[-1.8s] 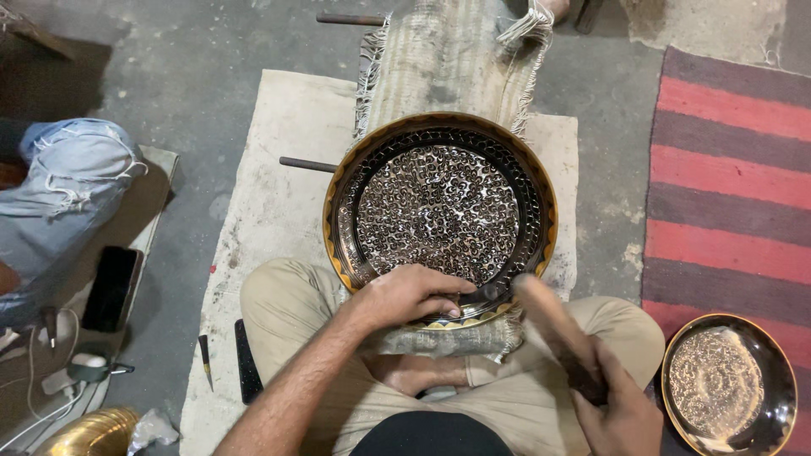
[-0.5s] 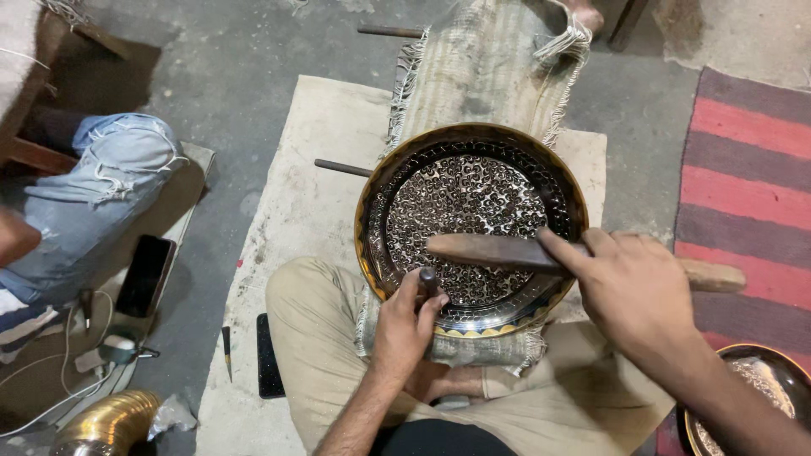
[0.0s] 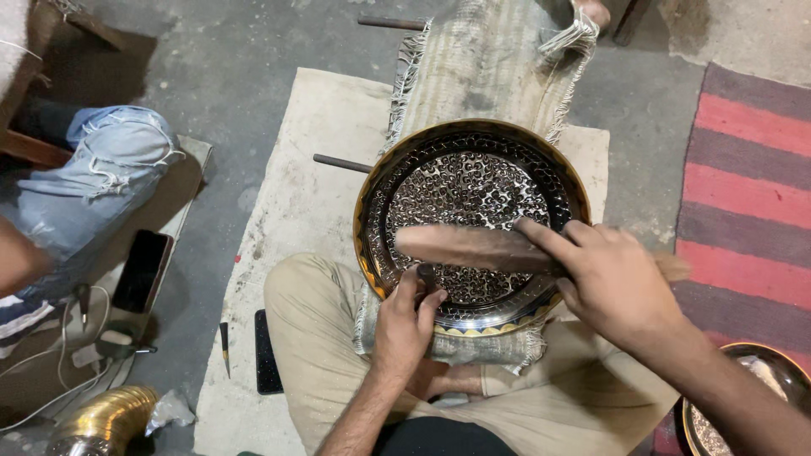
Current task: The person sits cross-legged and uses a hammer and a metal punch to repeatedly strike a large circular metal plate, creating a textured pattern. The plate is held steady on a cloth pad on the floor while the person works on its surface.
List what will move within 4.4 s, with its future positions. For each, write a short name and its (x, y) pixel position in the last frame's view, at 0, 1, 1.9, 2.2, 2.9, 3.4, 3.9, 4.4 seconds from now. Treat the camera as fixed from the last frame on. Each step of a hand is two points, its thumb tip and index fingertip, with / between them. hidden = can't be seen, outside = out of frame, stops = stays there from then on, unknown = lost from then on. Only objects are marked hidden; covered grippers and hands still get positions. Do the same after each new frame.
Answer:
wooden mallet stick: (542, 253) (564, 253) (579, 241) (526, 229) (520, 248) (535, 245) (570, 246) (560, 241)
left hand: (440, 293)/(421, 268) (442, 293)/(425, 264) (445, 297)/(426, 275) (442, 297)/(420, 277) (441, 299)/(422, 279) (441, 299)/(423, 270) (444, 298)/(426, 270) (446, 299)/(423, 285)
right hand: (560, 276)/(524, 218) (581, 260)/(535, 220) (588, 255)/(535, 212) (554, 259)/(527, 196) (545, 278)/(509, 214) (561, 274)/(511, 211) (587, 257)/(539, 217) (568, 249)/(516, 208)

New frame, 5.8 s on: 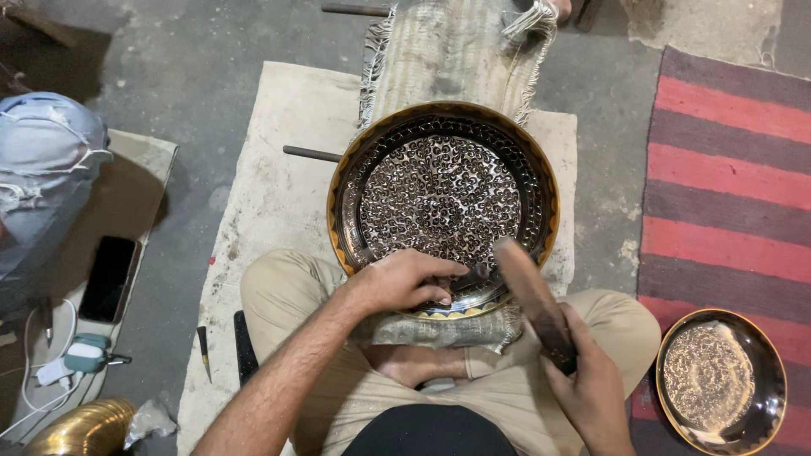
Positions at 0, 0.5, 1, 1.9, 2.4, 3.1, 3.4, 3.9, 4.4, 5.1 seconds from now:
wooden mallet stick: (537, 307) (527, 313) (537, 314) (554, 327) (552, 303) (535, 312) (565, 310) (551, 318) (551, 321) (568, 296)
right hand: (543, 355)/(564, 306) (543, 363)/(561, 315) (541, 367)/(565, 315) (559, 379)/(585, 326) (547, 349)/(573, 302) (546, 356)/(561, 316) (548, 352)/(574, 316) (566, 364)/(583, 316) (556, 371)/(583, 321) (540, 337)/(559, 320)

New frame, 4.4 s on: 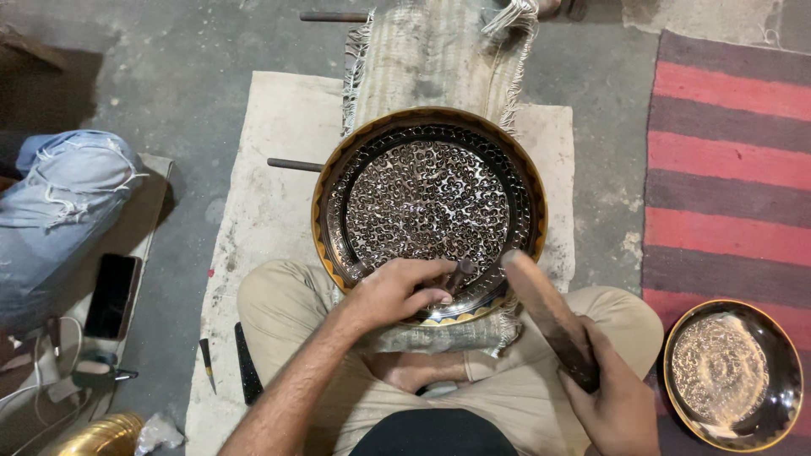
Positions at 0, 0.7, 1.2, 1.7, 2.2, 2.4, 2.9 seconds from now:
wooden mallet stick: (553, 319) (569, 293) (561, 303) (542, 311) (593, 316) (589, 318) (537, 233)
metal punch: (456, 275) (464, 284) (467, 285) (467, 288) (469, 287) (468, 287) (388, 275)
left hand: (446, 299)/(456, 266) (452, 303)/(466, 273) (452, 304)/(469, 278) (451, 305)/(470, 281) (455, 303)/(472, 279) (455, 304)/(471, 277) (403, 300)/(402, 268)
right hand: (560, 370)/(586, 318) (542, 336)/(561, 318) (543, 339)/(561, 312) (556, 356)/(572, 314) (565, 351)/(588, 316) (560, 343)/(583, 317) (523, 279)/(544, 255)

